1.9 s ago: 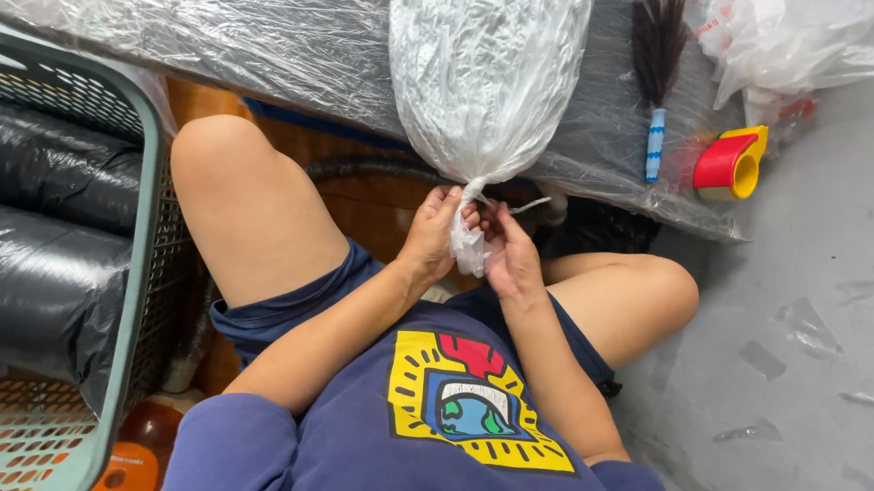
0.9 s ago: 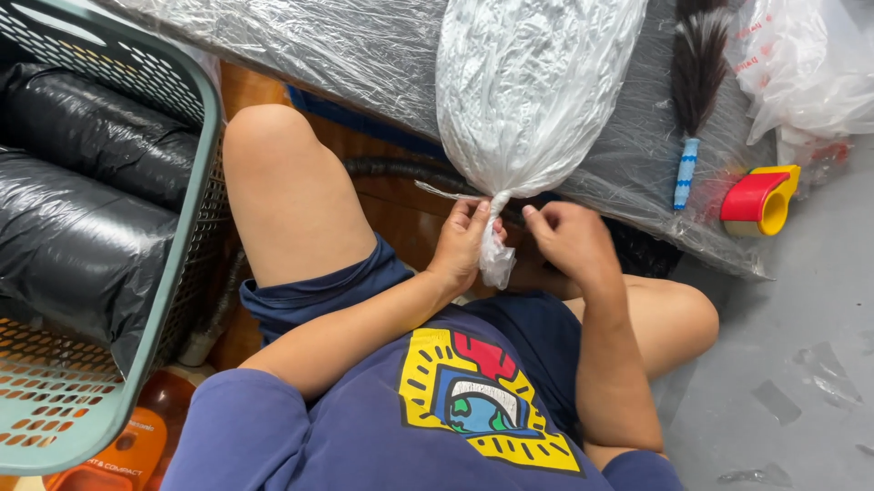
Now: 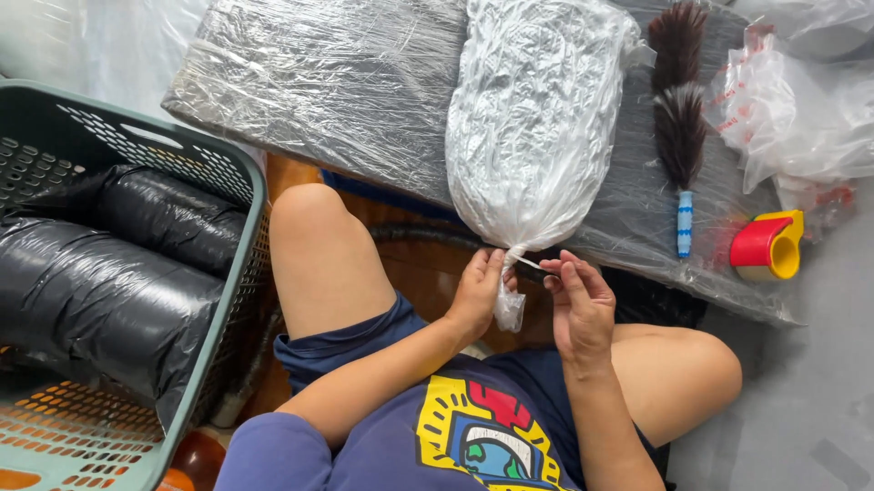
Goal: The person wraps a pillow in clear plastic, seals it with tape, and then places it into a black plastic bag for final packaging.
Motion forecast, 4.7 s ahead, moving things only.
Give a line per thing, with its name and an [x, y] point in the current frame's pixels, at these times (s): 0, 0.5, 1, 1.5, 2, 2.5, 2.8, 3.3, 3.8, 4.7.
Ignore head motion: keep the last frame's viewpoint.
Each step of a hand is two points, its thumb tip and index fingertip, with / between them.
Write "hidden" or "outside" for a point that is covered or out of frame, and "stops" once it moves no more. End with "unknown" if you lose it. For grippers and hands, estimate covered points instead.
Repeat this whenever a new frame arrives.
white pillow in clear plastic bag: [538, 116] [533, 169] [526, 177] [525, 177] [526, 170] [528, 144] [540, 128] [551, 108] [545, 120] [587, 115]
thin clear plastic tie strip: [533, 265] [540, 276] [537, 279] [528, 277] [505, 269] [483, 262] [493, 260] hidden hidden hidden
left hand: [498, 251]/[506, 258] [523, 263]/[515, 269] [518, 262]/[512, 270] [509, 261]/[510, 273] [503, 259]/[518, 269] [498, 259]/[498, 268] [500, 260]/[505, 268] [504, 273]/[510, 268] [512, 267]/[513, 269] [577, 239]/[571, 232]
right hand: [569, 269]/[567, 258] [570, 290]/[571, 277] [556, 288]/[552, 278] [542, 286]/[537, 293] [496, 279]/[494, 279] [523, 270]/[519, 272] [495, 266]/[499, 250] [496, 260]/[500, 261] [529, 269]/[517, 241] [556, 236]/[572, 224]

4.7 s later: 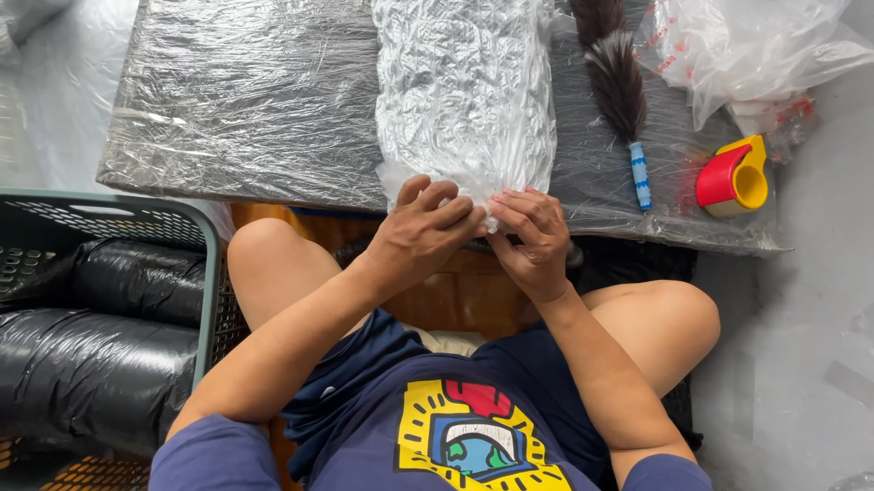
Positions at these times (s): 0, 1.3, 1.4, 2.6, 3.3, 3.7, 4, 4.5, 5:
white pillow in clear plastic bag: [464, 95] [463, 82] [460, 80] [445, 74] [448, 65] [447, 90] [443, 94] [447, 89] [437, 85]
left hand: [484, 223]/[479, 216] [461, 182]/[480, 159] [467, 186]/[476, 159] [476, 209]/[465, 127] [444, 173]/[453, 93] [441, 196]/[445, 127] [442, 199]/[432, 134] [450, 126]/[433, 120] [479, 168]/[467, 66]
right hand: [477, 220]/[487, 205] [474, 217]/[524, 193] [448, 235]/[471, 192] [464, 154]/[466, 144] [462, 192]/[458, 100] [465, 204]/[475, 110] [463, 207]/[479, 121] [479, 149]/[477, 122] [477, 134]/[472, 116]

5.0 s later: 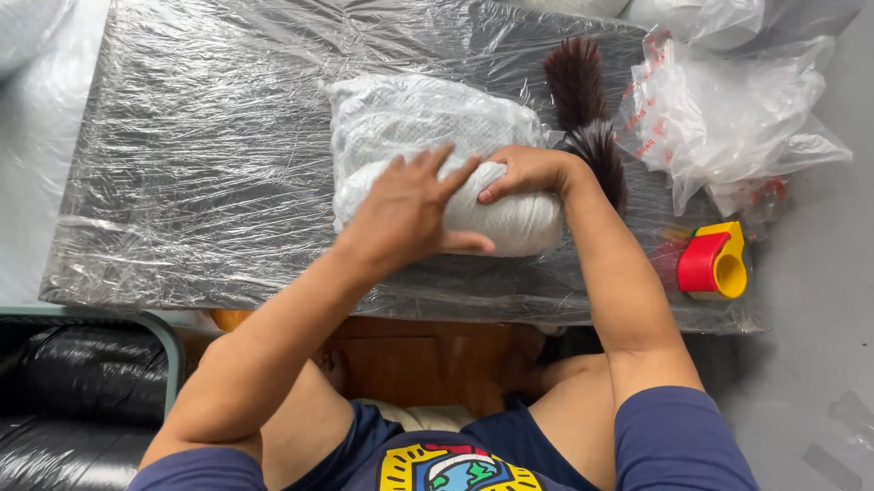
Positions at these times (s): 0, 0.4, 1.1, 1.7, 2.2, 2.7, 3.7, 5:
white pillow in clear plastic bag: [445, 170] [446, 166] [454, 118] [453, 114] [448, 118] [471, 163] [490, 183] [499, 183]
red and yellow tape dispenser: [712, 262] [712, 262] [712, 262] [712, 262] [712, 262] [712, 262] [712, 262] [743, 236]
left hand: [491, 251]/[476, 158] [466, 238]/[463, 150] [484, 108]/[462, 40] [489, 73]/[453, 68] [495, 105]/[454, 59] [452, 238]/[465, 141] [475, 234]/[495, 157] [495, 215]/[519, 197]
right hand: [482, 211]/[474, 190] [471, 190]/[487, 131] [471, 63]/[476, 81] [457, 46]/[472, 71] [465, 56]/[483, 76] [466, 190]/[490, 148] [504, 235]/[520, 152] [733, 227]/[780, 217]

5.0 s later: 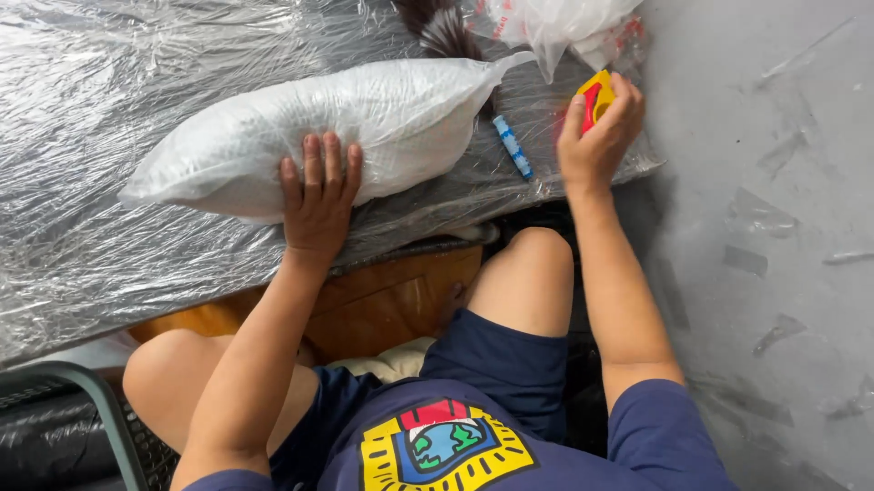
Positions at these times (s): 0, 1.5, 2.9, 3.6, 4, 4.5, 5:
white pillow in clear plastic bag: [328, 136] [336, 145] [314, 133] [326, 117] [329, 132] [329, 146] [327, 141]
red and yellow tape dispenser: [590, 105] [303, 52] [305, 134] [377, 264] [395, 258] [396, 257] [389, 262]
left hand: [344, 172]/[352, 145] [349, 168]/[357, 147] [343, 154]/[330, 116] [331, 135]/[327, 100] [337, 137]/[329, 97] [341, 191]/[335, 120] [379, 203]/[341, 125]
right hand: [577, 100]/[612, 74] outside [311, 109]/[320, 111] [392, 302]/[400, 286] [410, 285]/[412, 275] [410, 281]/[409, 273] [400, 288]/[399, 278]

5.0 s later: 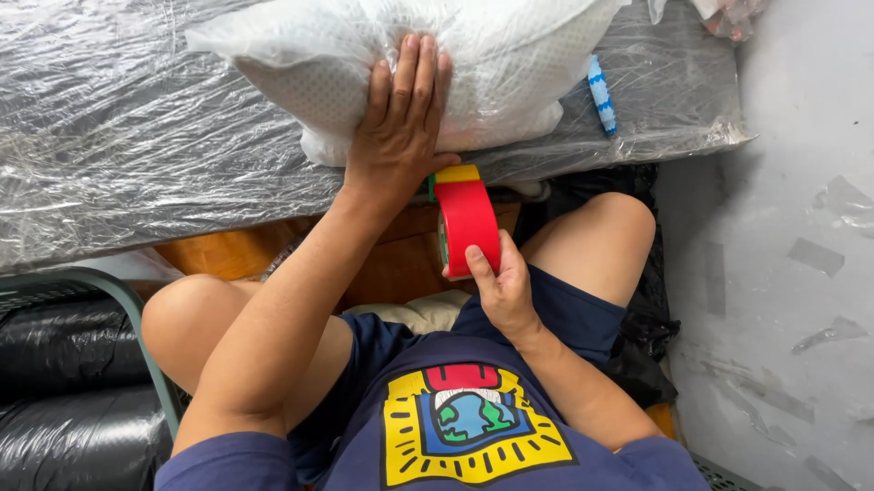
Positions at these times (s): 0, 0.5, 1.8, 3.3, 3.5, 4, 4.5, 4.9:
white pillow in clear plastic bag: [417, 71] [422, 71] [413, 85] [418, 53] [409, 53] [399, 92] [408, 125] [392, 115]
red and yellow tape dispenser: [464, 222] [447, 244] [667, 102] stops
left hand: [453, 154]/[441, 53] [454, 151]/[449, 58] [438, 166]/[436, 76] [462, 128]/outside [464, 18]/outside [448, 115]/[420, 29] [361, 117]/[248, 61] [343, 119]/[330, 155]
right hand: [469, 253]/[466, 242] [456, 252]/[449, 255] [436, 53]/outside [502, 46]/[507, 52] [432, 165]/[416, 177] [374, 229]/[362, 201] [403, 73]/[435, 32] [361, 97]/[418, 52]

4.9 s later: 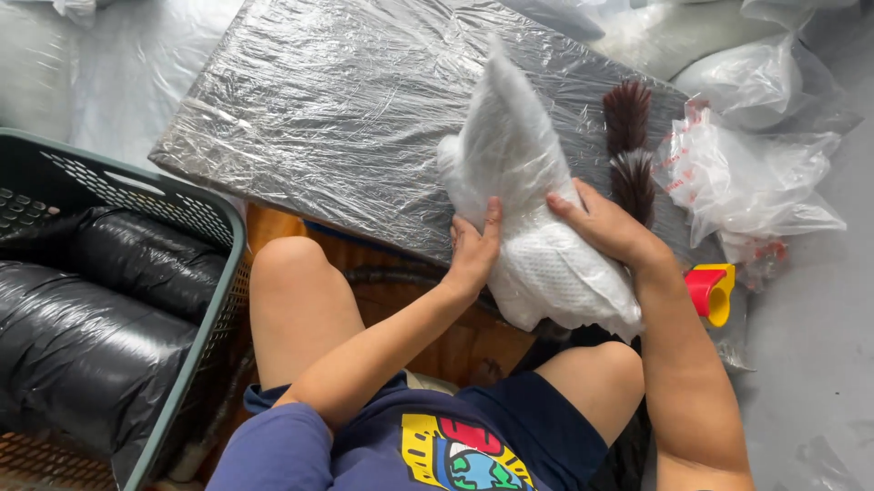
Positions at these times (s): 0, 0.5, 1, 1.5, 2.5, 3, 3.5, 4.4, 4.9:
white pillow in clear plastic bag: [530, 211] [510, 215] [519, 212] [525, 206] [539, 213] stops
black plastic bag: [694, 333] [694, 333] [694, 333] [694, 333] [694, 333] [697, 422] [681, 445] outside outside
left hand: [502, 198]/[458, 217] [502, 178]/[430, 173] [502, 178]/[434, 174] [505, 202]/[446, 194] [387, 187]/[379, 187] [441, 194]/[417, 201] [494, 230]/[475, 182] [490, 216]/[492, 178] [661, 310]/[699, 219]
right hand: [532, 191]/[562, 182] [528, 173]/[533, 191] [551, 185]/[570, 176] [576, 236]/[567, 207] [688, 400]/[686, 400] [577, 422]/[579, 425] [581, 451]/[591, 454] outside [844, 377]/[848, 355]

